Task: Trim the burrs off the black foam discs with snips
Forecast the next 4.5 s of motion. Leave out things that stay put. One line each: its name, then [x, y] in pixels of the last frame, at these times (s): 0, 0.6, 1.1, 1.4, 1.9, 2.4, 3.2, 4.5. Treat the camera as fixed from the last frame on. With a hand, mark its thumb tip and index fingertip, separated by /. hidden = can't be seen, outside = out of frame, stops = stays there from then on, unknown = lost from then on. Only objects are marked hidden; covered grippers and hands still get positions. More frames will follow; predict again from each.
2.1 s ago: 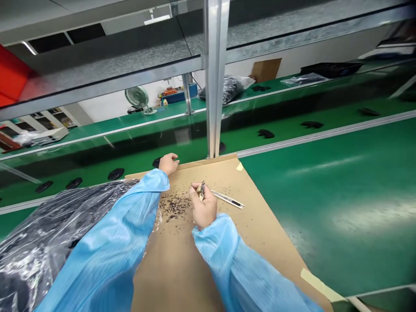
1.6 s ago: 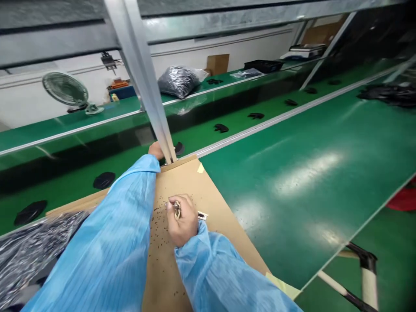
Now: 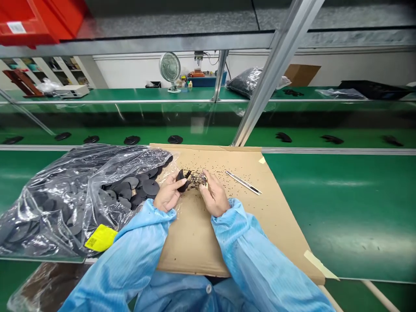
metal snips with cream handles: [203, 180] [198, 186] [198, 187] [199, 187] [198, 187] [193, 193] [192, 194] [204, 186]
left hand: [187, 179]/[184, 171] [182, 178]/[181, 171] [183, 179]/[182, 172] [183, 178]/[181, 174] [181, 175]/[178, 169] [184, 176]/[185, 174] [185, 177]/[186, 177] [175, 177]/[179, 175]
right hand: [202, 185]/[201, 169] [196, 190]/[196, 180] [199, 190]/[195, 181] [201, 191]/[196, 183] [198, 191]/[194, 183] [192, 196]/[188, 187] [192, 197]/[188, 191] [198, 186]/[195, 185]

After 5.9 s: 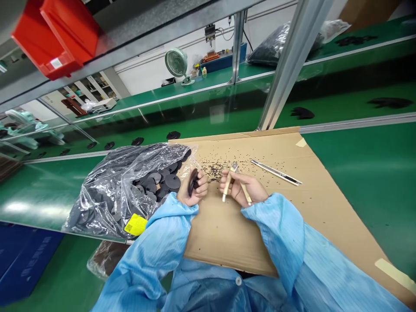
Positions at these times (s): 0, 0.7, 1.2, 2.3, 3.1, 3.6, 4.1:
metal snips with cream handles: [233, 178] [173, 175] [183, 164] [230, 167] [227, 169] [220, 173] [217, 179]
black oval piece: [193, 182] [203, 190] [210, 195] [197, 170] [203, 176] [202, 172] [205, 175]
flat black foam disc: [172, 182] [166, 184] [174, 174] [208, 170] [208, 173] [203, 171] [206, 173]
right hand: [228, 173]/[226, 173] [180, 177]/[173, 176] [187, 168]/[182, 167] [216, 170]/[220, 167] [211, 175]/[215, 171] [209, 175]/[208, 170] [210, 177]/[205, 176]

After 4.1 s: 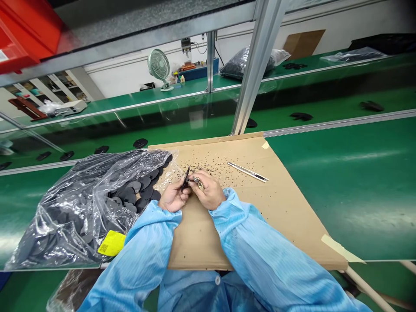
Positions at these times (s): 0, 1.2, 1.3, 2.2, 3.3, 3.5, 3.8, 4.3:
metal snips with cream handles: [198, 183] [204, 176] [205, 176] [213, 169] [256, 161] [256, 161] [254, 159] [218, 170]
black oval piece: [186, 179] [181, 184] [181, 183] [172, 158] [169, 140] stops
black oval piece: [251, 123] [251, 123] [251, 123] [251, 123] hidden hidden [224, 113] [179, 177]
flat black foam disc: [187, 178] [183, 181] [184, 181] [177, 156] hidden hidden hidden hidden
left hand: [188, 178]/[189, 178] [182, 183]/[178, 180] [181, 184]/[179, 180] [178, 156]/[175, 152] unknown
right hand: [191, 182]/[187, 180] [193, 180]/[194, 174] [194, 180]/[194, 173] [203, 168]/[202, 168] [251, 159]/[252, 151] [251, 158]/[251, 152] [249, 156]/[248, 151] [211, 167]/[209, 163]

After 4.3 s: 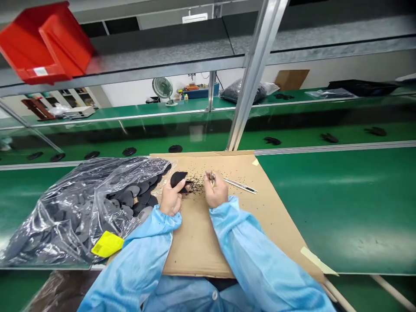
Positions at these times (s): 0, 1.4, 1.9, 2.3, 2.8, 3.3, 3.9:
metal snips with cream handles: [212, 179] [200, 188] [200, 188] [195, 193] [191, 196] stops
black oval piece: [179, 180] [178, 179] [184, 175] [185, 178] [183, 187] [186, 187] [187, 188]
right hand: [206, 177]/[204, 173] [195, 190]/[192, 188] [197, 190]/[193, 187] [193, 195]/[189, 190] [191, 198]/[187, 194] [192, 200]/[188, 196] [195, 200]/[192, 197]

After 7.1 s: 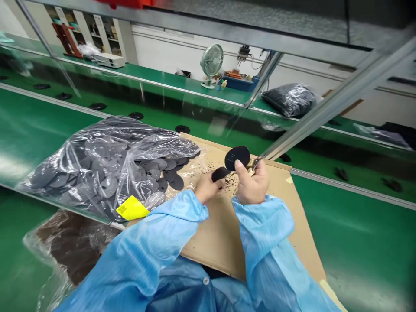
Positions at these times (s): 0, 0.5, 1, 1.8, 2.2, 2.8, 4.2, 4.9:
metal snips with cream handles: [254, 165] [240, 182] [243, 183] [237, 186] [235, 187] [246, 184] [250, 186] [233, 187]
black oval piece: [220, 174] [213, 176] [212, 178] [211, 177] [211, 177] [206, 170] [205, 135] [205, 135]
black oval piece: [285, 158] [285, 158] [285, 158] [285, 158] [285, 158] [285, 158] [278, 140] [231, 176]
flat black foam disc: [237, 159] [226, 177] [226, 179] [221, 177] [221, 177] [217, 171] hidden hidden
left hand: [227, 178]/[223, 177] [229, 179]/[225, 172] [231, 182]/[227, 174] [216, 176]/[219, 174] [215, 177]/[219, 177] [221, 168]/[217, 161] [258, 143]/[256, 140] [218, 174]/[214, 169]
right hand: [234, 162]/[238, 161] [231, 178]/[232, 179] [231, 179]/[232, 176] [229, 183]/[227, 179] [230, 184]/[227, 180] [240, 179]/[236, 178] [246, 180]/[244, 182] [226, 179]/[234, 174]

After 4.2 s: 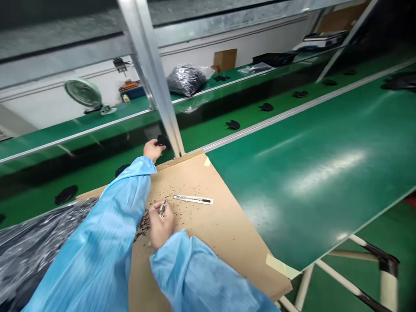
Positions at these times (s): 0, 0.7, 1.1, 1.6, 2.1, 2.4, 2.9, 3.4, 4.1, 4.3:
metal snips with cream handles: [162, 209] [141, 229] [134, 235] [127, 234] [128, 234] [129, 232] [135, 231] [130, 242] [125, 251] [126, 250]
black oval piece: [162, 141] [82, 261] [78, 267] [49, 274] [70, 261] [76, 258] [62, 264] [68, 271] [70, 285] [71, 286]
left hand: [162, 148]/[159, 146] [105, 238]/[107, 228] [106, 248]/[110, 231] [97, 237]/[97, 229] [104, 235]/[104, 227] [106, 235]/[108, 226] [99, 234]/[95, 229] [102, 233]/[103, 229] [107, 235]/[109, 232] [107, 236]/[110, 233]
right hand: [153, 208]/[153, 210] [126, 229]/[137, 212] [121, 244]/[122, 228] [121, 242]/[120, 223] [126, 240]/[126, 225] [133, 236]/[127, 224] [124, 241]/[125, 227] [125, 250]/[122, 236] [125, 257]/[121, 247] [131, 254]/[123, 246]

